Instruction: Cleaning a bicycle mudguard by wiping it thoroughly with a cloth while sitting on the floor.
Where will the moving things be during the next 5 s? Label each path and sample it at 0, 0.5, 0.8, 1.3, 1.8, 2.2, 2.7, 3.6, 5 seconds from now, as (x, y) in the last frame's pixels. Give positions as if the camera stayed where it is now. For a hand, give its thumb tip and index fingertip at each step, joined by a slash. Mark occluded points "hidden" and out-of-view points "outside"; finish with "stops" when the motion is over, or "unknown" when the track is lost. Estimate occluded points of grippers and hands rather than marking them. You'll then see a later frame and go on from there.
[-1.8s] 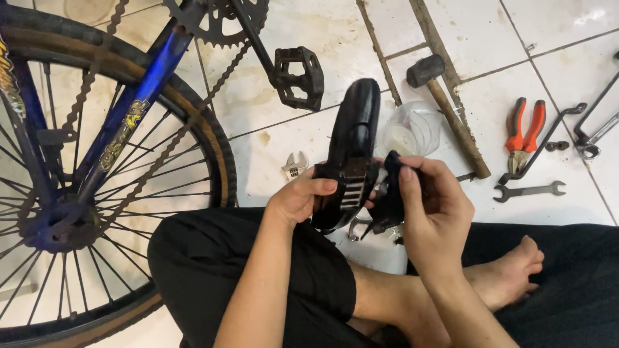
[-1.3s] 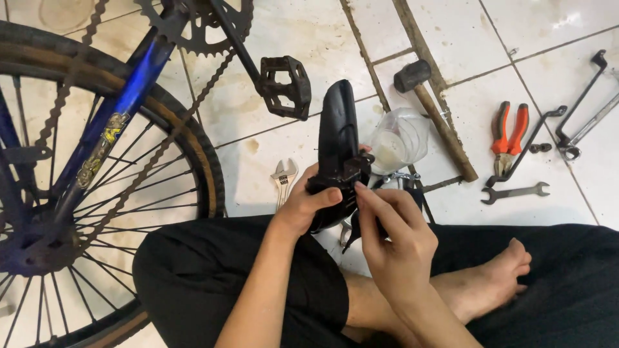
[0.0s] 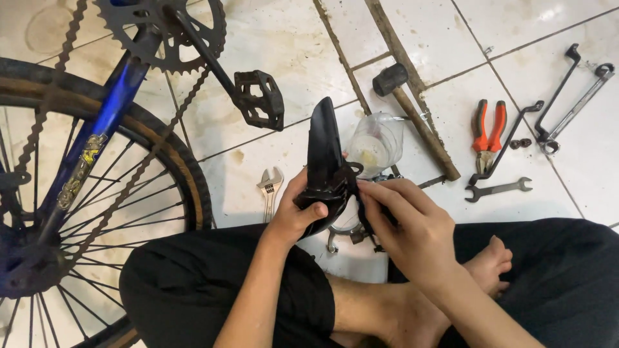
black plastic bicycle mudguard: (325, 176) (323, 171) (319, 171) (315, 169) (318, 172) (318, 172) (312, 169) (314, 172) (318, 177)
dark cleaning cloth: (371, 211) (367, 216) (383, 207) (382, 211) (381, 212) (380, 211) (384, 206) (383, 214) (378, 214)
left hand: (328, 212)/(338, 160) (325, 206)/(336, 158) (322, 200)/(329, 159) (305, 191)/(314, 168) (309, 192)/(322, 171) (310, 192)/(319, 172) (301, 191)/(315, 168) (301, 181)/(326, 159) (316, 197)/(335, 177)
right hand: (370, 199)/(365, 183) (364, 197)/(364, 182) (350, 219)/(347, 205) (342, 221)/(338, 208) (348, 210)/(343, 197) (340, 216)/(330, 202) (347, 214)/(336, 192) (338, 212)/(323, 206) (341, 218)/(328, 211)

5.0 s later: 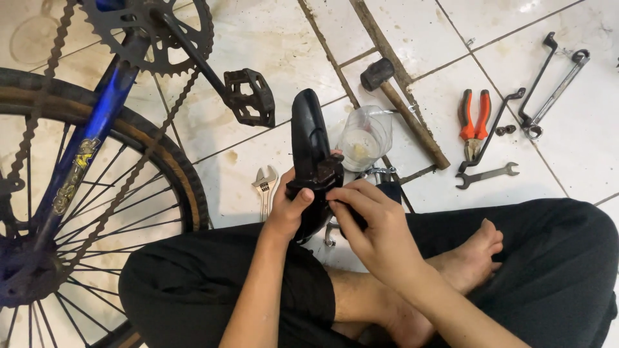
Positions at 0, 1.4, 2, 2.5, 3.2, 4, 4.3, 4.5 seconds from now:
black plastic bicycle mudguard: (313, 168) (311, 167) (310, 165) (315, 164) (301, 158) (298, 161) (306, 162) (306, 160)
dark cleaning cloth: (372, 199) (366, 201) (375, 195) (378, 194) (368, 195) (363, 201) stops
left hand: (312, 187)/(330, 168) (313, 189)/(317, 163) (307, 183)/(319, 156) (313, 183)/(323, 160) (283, 178)/(302, 154) (281, 177)/(314, 148) (291, 178)/(307, 154) (293, 179)/(310, 157)
right hand: (337, 206)/(324, 200) (338, 192)/(329, 185) (350, 198)/(341, 190) (341, 201)/(332, 198) (345, 199)/(336, 191) (382, 225)/(379, 172) (384, 222)/(384, 200) (379, 200)/(383, 202)

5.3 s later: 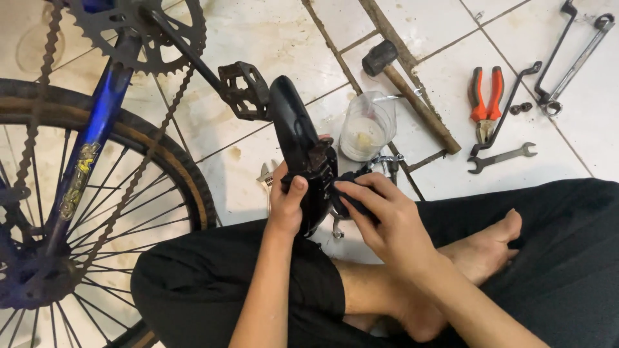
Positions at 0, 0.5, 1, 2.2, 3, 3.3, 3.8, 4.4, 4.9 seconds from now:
dark cleaning cloth: (352, 196) (353, 201) (351, 207) (358, 210) (360, 209) (356, 219) (350, 208) stops
left hand: (298, 179)/(314, 154) (314, 180)/(315, 159) (305, 183)/(314, 154) (310, 189)/(322, 154) (313, 185)/(325, 149) (312, 190)/(327, 156) (305, 191)/(324, 146) (306, 197)/(329, 155) (311, 195)/(330, 153)
right hand: (347, 201)/(336, 188) (352, 206)/(334, 194) (349, 229)/(334, 200) (352, 220)/(339, 198) (352, 212)/(345, 189) (352, 215)/(346, 194) (344, 219)/(335, 191) (351, 210)/(342, 183) (342, 213)/(336, 186)

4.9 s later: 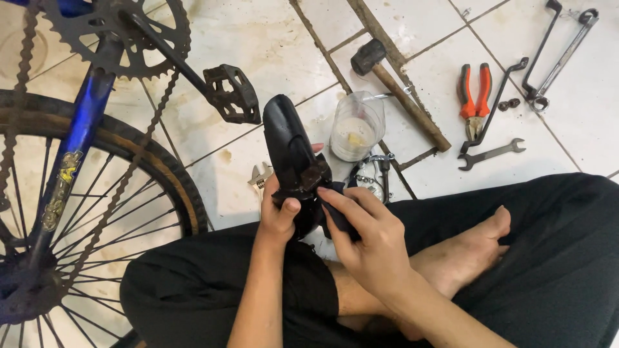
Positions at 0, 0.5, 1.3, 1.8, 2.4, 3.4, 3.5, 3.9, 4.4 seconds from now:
black plastic bicycle mudguard: (297, 168) (294, 168) (307, 175) (310, 174) (311, 168) (285, 161) (290, 164) (275, 169) (280, 173)
dark cleaning cloth: (341, 210) (338, 221) (352, 216) (358, 206) (355, 205) (340, 198) (323, 199) (313, 198) (317, 198)
left hand: (297, 202)/(317, 157) (298, 206)/(314, 159) (326, 221)/(316, 160) (330, 237)/(315, 151) (352, 224)/(301, 132) (284, 227)/(284, 137) (297, 232)/(280, 136) (245, 239)/(251, 133) (223, 183)/(259, 133)
right hand: (330, 218)/(323, 191) (325, 216)/(311, 201) (346, 201)/(343, 181) (352, 206)/(343, 181) (344, 210)/(332, 183) (324, 199)/(316, 176) (304, 199)/(299, 185) (304, 198)/(298, 186) (300, 214)/(304, 176)

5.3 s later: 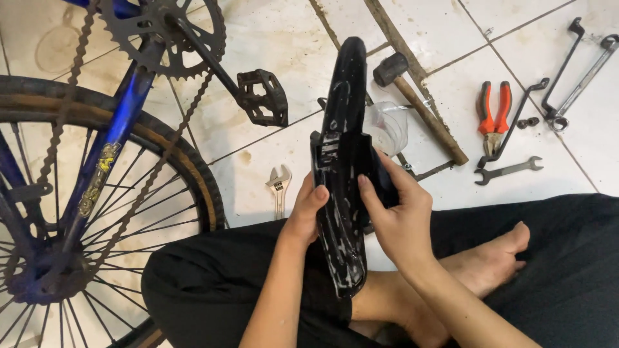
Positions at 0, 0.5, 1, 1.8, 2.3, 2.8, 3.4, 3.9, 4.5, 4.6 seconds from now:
black plastic bicycle mudguard: (340, 164) (329, 177) (334, 170) (322, 171) (306, 162) (288, 153) (287, 146) (284, 148) (298, 151) (299, 151)
dark cleaning cloth: (382, 186) (390, 202) (359, 184) (350, 218) (347, 227) (346, 222) (331, 187) (360, 219) (339, 206) (344, 222)
left hand: (325, 192)/(334, 159) (318, 174)/(333, 164) (348, 185)/(344, 164) (336, 181)/(328, 165) (310, 168)/(310, 154) (298, 163)/(291, 146) (290, 158)/(297, 140) (287, 162)/(297, 143) (294, 171)/(320, 154) (288, 171)/(324, 159)
right hand: (360, 179)/(373, 153) (393, 198)/(399, 169) (363, 195)/(348, 170) (342, 252)/(320, 217) (340, 234)/(318, 213) (343, 252)/(324, 220) (343, 210)/(317, 179) (368, 256)/(347, 227) (336, 223)/(320, 190) (344, 243)/(327, 210)

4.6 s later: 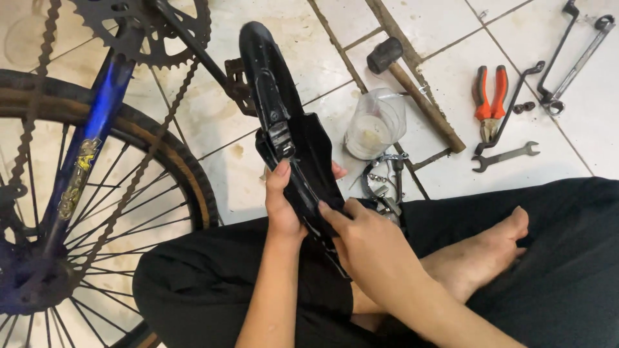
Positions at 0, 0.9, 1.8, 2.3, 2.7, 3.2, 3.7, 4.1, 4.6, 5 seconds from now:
black plastic bicycle mudguard: (291, 145) (310, 145) (313, 142) (276, 146) (258, 150) (206, 159) (204, 169) (210, 170) (194, 172) (209, 172)
dark cleaning cloth: (340, 218) (331, 198) (331, 191) (363, 220) (359, 217) (362, 227) (368, 233) (348, 225) (374, 228) (368, 224)
left hand: (280, 167)/(318, 153) (317, 168)/(315, 142) (324, 163)/(317, 135) (293, 177)/(282, 138) (263, 187)/(296, 146) (207, 196)/(232, 132) (220, 216)/(240, 143) (229, 209)/(245, 142) (194, 209)/(228, 145) (216, 205)/(254, 145)
right hand: (341, 240)/(322, 206) (337, 221)/(319, 191) (337, 200)/(316, 182) (383, 260)/(355, 232) (372, 244)/(345, 213) (378, 266)/(352, 233) (360, 239)/(352, 221) (348, 241)/(332, 212) (384, 248)/(363, 218) (368, 246)/(343, 217)

